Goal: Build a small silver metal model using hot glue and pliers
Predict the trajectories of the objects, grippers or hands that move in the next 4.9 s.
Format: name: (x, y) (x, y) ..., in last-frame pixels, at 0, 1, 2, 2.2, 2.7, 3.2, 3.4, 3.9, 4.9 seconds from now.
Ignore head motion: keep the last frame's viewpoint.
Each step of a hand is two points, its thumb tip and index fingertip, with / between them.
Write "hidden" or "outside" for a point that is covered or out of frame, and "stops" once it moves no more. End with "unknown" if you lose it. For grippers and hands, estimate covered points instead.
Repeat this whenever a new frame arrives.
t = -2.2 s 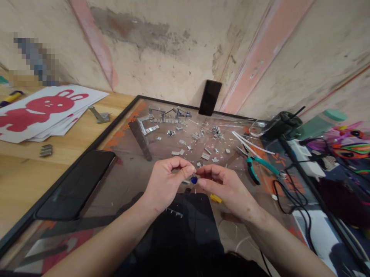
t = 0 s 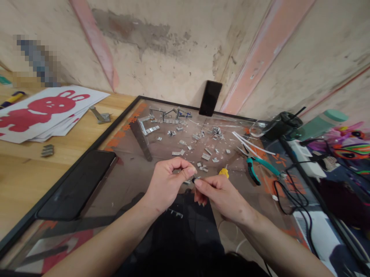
blue gem ornament with metal prongs: (194, 179) (194, 179) (170, 155) (170, 156) (165, 158) (164, 160) (164, 162) (170, 164) (179, 162)
left hand: (195, 168)/(194, 175) (196, 168)/(194, 174) (170, 146)/(168, 148) (167, 145)/(167, 148) (166, 149)/(165, 152) (165, 153)/(164, 154) (165, 154)/(164, 155) (169, 157)/(169, 157) (161, 153)/(159, 156)
right hand: (194, 180)/(195, 202) (194, 180)/(194, 203) (188, 206)/(194, 223) (187, 210)/(190, 225) (183, 215)/(183, 222) (183, 209)/(180, 215) (182, 210)/(180, 216) (186, 192)/(183, 197) (180, 170)/(177, 175)

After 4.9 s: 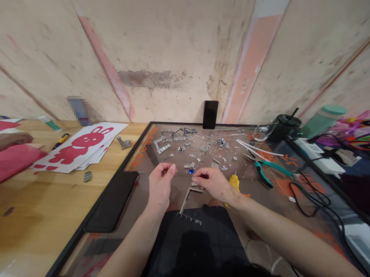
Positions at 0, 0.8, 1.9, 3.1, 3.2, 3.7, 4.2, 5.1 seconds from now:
blue gem ornament with metal prongs: (191, 172) (207, 165) (203, 207) stops
L-shaped silver metal frame: (185, 201) (185, 201) (188, 201) (164, 139) (162, 137) (155, 144) stops
left hand: (176, 165)/(175, 168) (188, 177)/(188, 176) (188, 192)/(185, 195) (166, 144)/(162, 147) (163, 143)/(159, 147) (156, 151)/(153, 154) (155, 150)/(152, 147) (155, 149)/(153, 145)
right hand: (194, 179)/(192, 183) (207, 174)/(206, 178) (214, 209)/(215, 215) (215, 211)/(213, 217) (215, 212)/(212, 216) (214, 210)/(211, 215) stops

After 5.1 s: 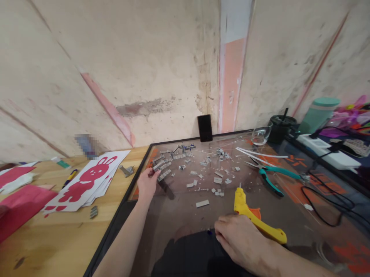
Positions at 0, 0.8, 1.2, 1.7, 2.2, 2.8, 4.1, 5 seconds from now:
left hand: (158, 171)/(155, 168) (159, 172)/(149, 168) (192, 194)/(192, 200) (202, 204)/(200, 199) (198, 190)/(198, 188) (202, 189)/(204, 189) (198, 199)/(199, 199) (206, 212)/(210, 214)
right hand: (222, 233)/(221, 240) (221, 234)/(222, 240) (222, 234)/(223, 238) (226, 238)/(222, 237) (223, 237)/(223, 239) (224, 241)/(222, 243) (240, 200)/(242, 205) (246, 197)/(247, 200)

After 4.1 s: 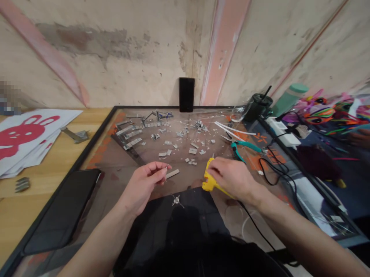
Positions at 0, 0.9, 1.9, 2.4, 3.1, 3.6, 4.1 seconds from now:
blue gem ornament with metal prongs: (177, 200) (177, 200) (177, 200) (166, 175) (143, 139) (142, 140) (142, 141)
left hand: (168, 169)/(170, 168) (176, 181)/(180, 182) (161, 181)/(162, 185) (152, 171)/(154, 175) (144, 159)/(145, 156) (146, 161)/(146, 157) (141, 158)/(141, 155)
right hand: (210, 170)/(211, 173) (216, 167)/(216, 169) (200, 174)/(200, 180) (173, 174)/(169, 178) (141, 141)/(142, 138) unknown

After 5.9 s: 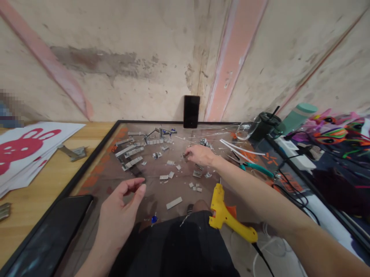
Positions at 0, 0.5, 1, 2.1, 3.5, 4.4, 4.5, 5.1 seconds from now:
clump of small silver metal pieces: (204, 142) (204, 142) (204, 142) (171, 164) (179, 176) (172, 170) stops
left hand: (144, 185)/(142, 180) (150, 188)/(147, 185) (153, 189)/(150, 187) (171, 168)/(169, 163) (180, 176)/(179, 173) (174, 171)/(171, 167) (174, 171)/(171, 167) (174, 169)/(173, 164)
right hand: (188, 158)/(186, 154) (185, 165)/(184, 161) (204, 141)/(204, 136) (176, 166)/(173, 160) (177, 174)/(174, 175) (173, 167)/(173, 168) (173, 169)/(174, 170) (179, 164)/(176, 162)

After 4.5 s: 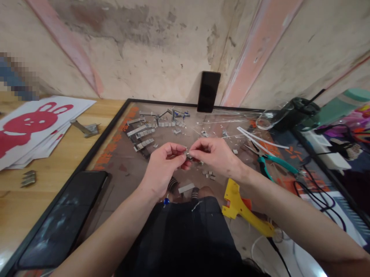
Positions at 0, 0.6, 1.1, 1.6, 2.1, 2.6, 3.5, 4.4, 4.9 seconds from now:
clump of small silver metal pieces: (188, 155) (190, 154) (196, 156) (194, 156) (194, 159) (198, 159) hidden hidden hidden
small silver metal piece: hidden hidden hidden hidden hidden (185, 150) (194, 156) stops
left hand: (190, 157)/(186, 152) (190, 155)/(189, 149) (191, 156)/(191, 152) (198, 159)/(193, 156) (193, 156)/(194, 157) (183, 148)/(186, 146) (197, 159)/(197, 160) (196, 159)/(196, 162) (195, 161)/(198, 162)
right hand: (189, 154)/(189, 156) (194, 150)/(192, 147) (201, 152)/(200, 149) (197, 156)/(196, 152) (196, 158)/(196, 155) (203, 154)/(197, 155) (199, 158)/(198, 166) (198, 161)/(197, 168) (198, 161)/(197, 167)

